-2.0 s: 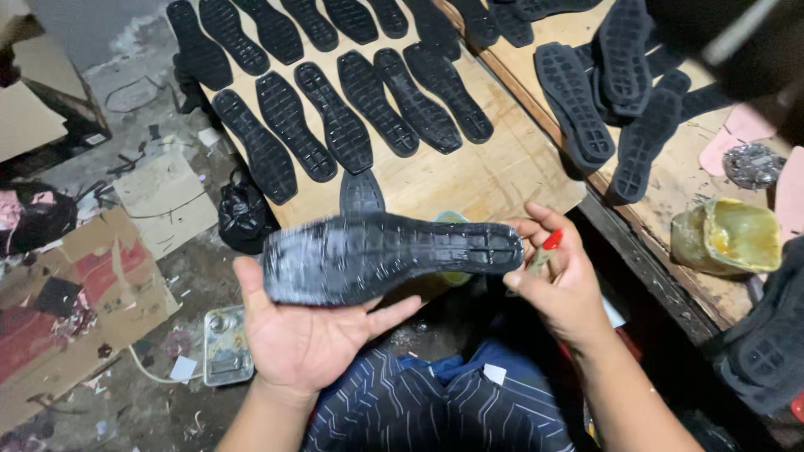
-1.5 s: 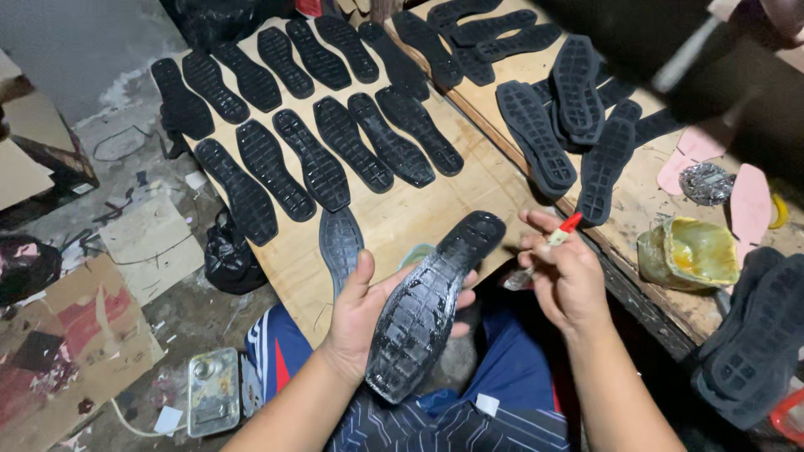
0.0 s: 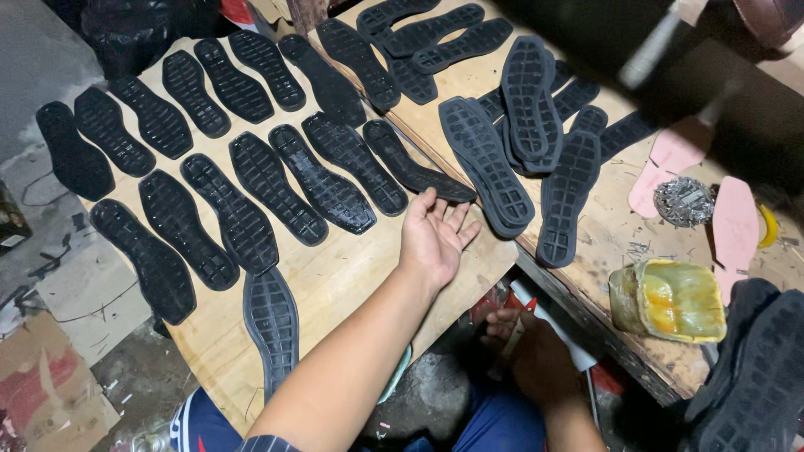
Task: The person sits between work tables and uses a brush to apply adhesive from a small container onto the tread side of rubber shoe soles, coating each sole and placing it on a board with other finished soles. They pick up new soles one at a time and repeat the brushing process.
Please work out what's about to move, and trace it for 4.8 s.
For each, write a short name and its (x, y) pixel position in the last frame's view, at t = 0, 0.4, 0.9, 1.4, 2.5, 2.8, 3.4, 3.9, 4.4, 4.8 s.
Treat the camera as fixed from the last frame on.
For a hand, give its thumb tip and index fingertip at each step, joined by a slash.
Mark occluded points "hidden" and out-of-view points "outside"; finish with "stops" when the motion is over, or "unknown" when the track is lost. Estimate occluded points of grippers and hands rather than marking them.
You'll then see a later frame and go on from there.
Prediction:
black rubber shoe sole: (415, 166) (416, 173) (415, 174) (407, 185) stops
brush with red-tipped handle: (516, 334) (509, 338) (508, 337) (502, 326) (432, 289) (397, 315) stops
left hand: (431, 191)/(448, 183) (434, 210)/(431, 202) (428, 207)/(432, 203) (323, 358)/(316, 327) (273, 366)/(241, 329) (270, 360)/(225, 326) stops
right hand: (528, 313)/(501, 317) (524, 314)/(498, 316) (520, 312)/(494, 314) (519, 291)/(488, 290) (465, 246)/(468, 264) (363, 219)/(365, 214) (221, 229)/(227, 213) (235, 195)/(258, 178) (294, 173)/(321, 158) (294, 168)/(317, 158)

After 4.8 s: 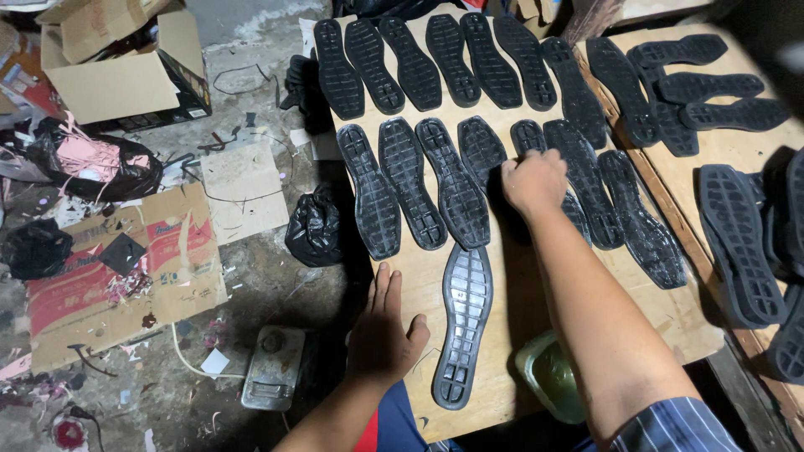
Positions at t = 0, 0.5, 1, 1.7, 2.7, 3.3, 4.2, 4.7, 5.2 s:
black rubber shoe sole: (462, 324) (462, 324) (462, 324) (462, 324) (444, 364) (353, 434) (348, 400) stops
brush with red-tipped handle: (604, 341) (604, 341) (604, 341) (604, 341) (583, 318) (635, 321) (586, 318) stops
stack of dark rubber soles: (741, 245) (741, 245) (741, 245) (741, 245) (741, 245) (741, 245) (727, 229) outside outside
left hand: (420, 319)/(393, 272) (419, 319)/(392, 272) (418, 319)/(391, 273) (407, 306)/(382, 268) (433, 418)/(404, 368) (324, 348)/(368, 351) (329, 345)/(365, 335) (327, 345)/(361, 336) (321, 349)/(357, 335)
right hand: (508, 157)/(527, 156) (543, 152)/(555, 149) (574, 152)/(592, 147) (694, 322)/(676, 333) (574, 288)/(573, 303) (627, 311)/(631, 319) (712, 280)/(730, 252) outside (741, 344)/(798, 332)

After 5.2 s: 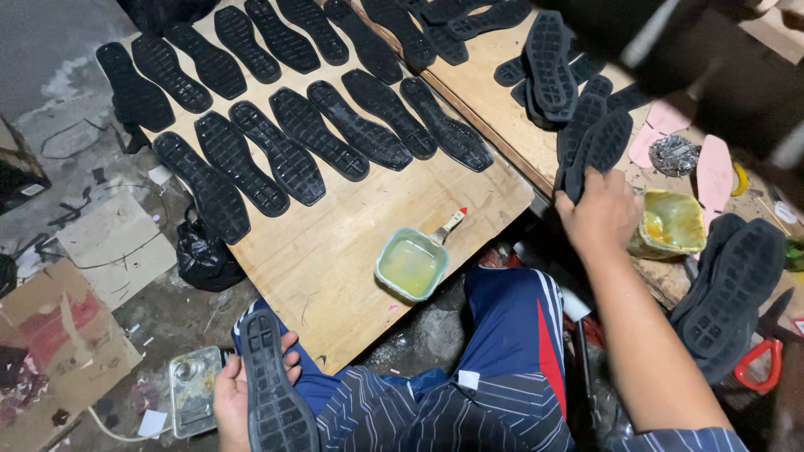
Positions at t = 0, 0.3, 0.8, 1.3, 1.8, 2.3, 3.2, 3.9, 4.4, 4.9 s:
black rubber shoe sole: (273, 392) (280, 399) (286, 401) (286, 399) (299, 396) (311, 391) (363, 365) (347, 371) stops
brush with red-tipped handle: (448, 226) (448, 226) (459, 210) (481, 220) (426, 254) (460, 274) (448, 277) (474, 275) (456, 300) (465, 288)
left hand: (234, 357)/(270, 331) (244, 354)/(280, 334) (246, 352)/(285, 333) (248, 350)/(286, 332) (272, 353)/(311, 332) (292, 359)/(320, 300) (351, 365)/(372, 281) (325, 355)/(354, 277) (324, 352)/(355, 276) (331, 353)/(368, 282)
right hand: (562, 196)/(590, 169) (490, 233)/(498, 242) (455, 202)/(454, 210) (492, 203)/(482, 211) (420, 258)/(425, 250) (462, 258)/(458, 260) (436, 284)/(439, 267) (460, 279)/(463, 265) (441, 311)/(442, 297) (444, 297)/(445, 280)

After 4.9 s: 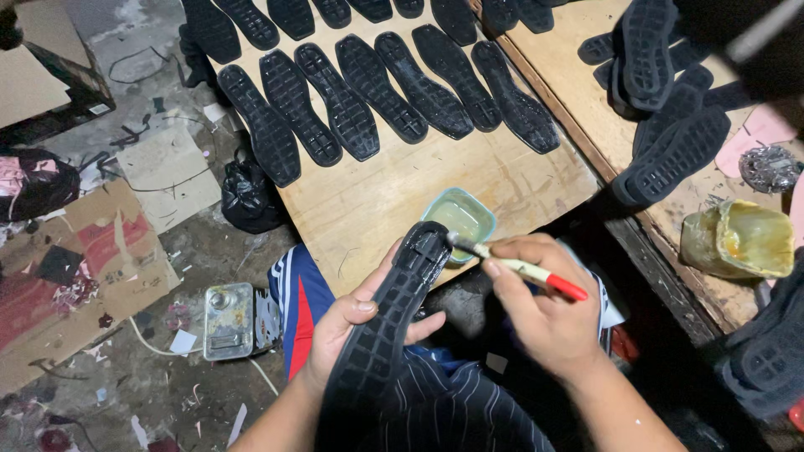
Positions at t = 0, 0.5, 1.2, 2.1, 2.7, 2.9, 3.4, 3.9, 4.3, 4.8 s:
black rubber shoe sole: (383, 326) (391, 323) (350, 302) (388, 297) (389, 280) (390, 261) (396, 256) (390, 237) (392, 224) (390, 214)
brush with red-tipped handle: (515, 265) (497, 235) (505, 212) (500, 272) (491, 300) (503, 286) (507, 312) (499, 321) (482, 324) (468, 377)
left hand: (368, 304)/(411, 243) (376, 305)/(412, 252) (315, 296)/(375, 252) (347, 307)/(415, 246) (347, 272)/(408, 215) (342, 264)/(408, 199) (348, 253)/(408, 188) (338, 237)/(389, 170) (348, 227)/(394, 154) (346, 215)/(382, 147)
right hand: (489, 272)/(493, 254) (472, 248)/(476, 238) (492, 217)/(501, 204) (484, 280)/(486, 268) (476, 316)/(475, 294) (487, 297)/(491, 270) (479, 309)/(484, 297) (482, 330)/(484, 304) (466, 333)/(469, 313) (449, 383)/(445, 360)

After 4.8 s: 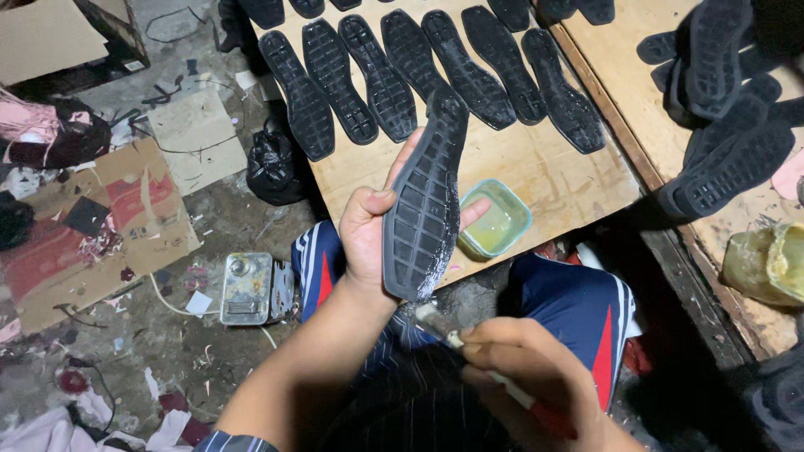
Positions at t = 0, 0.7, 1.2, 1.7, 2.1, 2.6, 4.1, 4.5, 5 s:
black rubber shoe sole: (426, 198) (394, 218) (397, 216) (458, 216) (457, 220) (443, 221) (436, 256) (387, 256) (396, 261)
brush with red-tipped handle: (490, 370) (511, 227) (544, 259) (516, 290) (507, 296) (506, 334) (478, 330) (508, 220) (550, 254)
left hand: (382, 194)/(425, 128) (344, 207)/(396, 141) (358, 203)/(401, 159) (428, 202)/(466, 155) (428, 201)/(465, 160) (414, 190)/(451, 150) (356, 205)/(455, 187) (298, 217)/(405, 186) (316, 221)/(404, 187)
right hand: (468, 375)/(469, 351) (499, 234)/(507, 220) (544, 252)/(536, 245) (491, 297)/(496, 278) (485, 306)/(486, 287) (491, 353)/(483, 335) (464, 337)/(462, 311) (494, 228)/(502, 215) (533, 256)/(532, 256)

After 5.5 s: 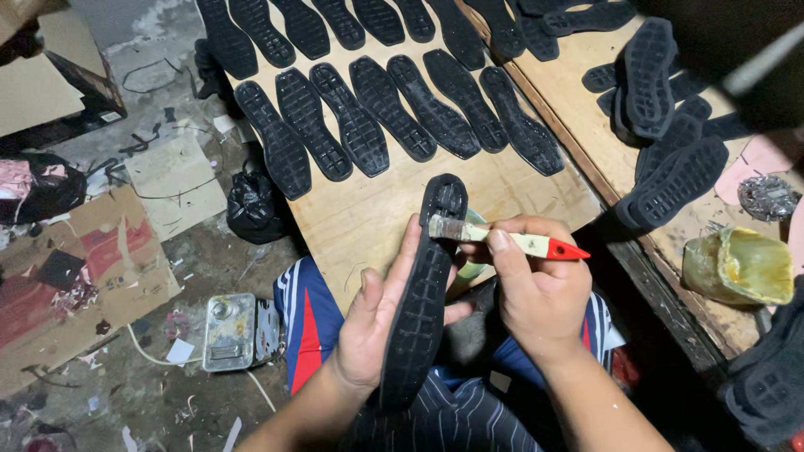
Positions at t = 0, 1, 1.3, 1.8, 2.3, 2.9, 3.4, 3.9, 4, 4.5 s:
black rubber shoe sole: (422, 291) (415, 281) (410, 305) (393, 321) (379, 322) (371, 323) (377, 322) (404, 289) (407, 281) (407, 273)
brush with red-tipped handle: (507, 240) (452, 348) (494, 270) (501, 272) (531, 244) (550, 260) (532, 265) (470, 285) (435, 347) (465, 314)
left hand: (359, 269)/(423, 218) (335, 245)/(419, 214) (336, 246)/(431, 232) (320, 268)/(429, 249) (299, 270)/(418, 253) (293, 268)/(410, 264) (302, 272)/(412, 263) (335, 238)/(432, 235) (332, 232)/(432, 233) (326, 229)/(427, 208)
right hand: (500, 238)/(500, 227) (438, 356)/(441, 335) (484, 280)/(485, 261) (492, 283)/(492, 263) (525, 243)/(524, 233) (544, 259)/(544, 248) (523, 272)/(529, 257) (455, 293)/(454, 277) (431, 350)/(428, 330) (446, 339)/(450, 321)

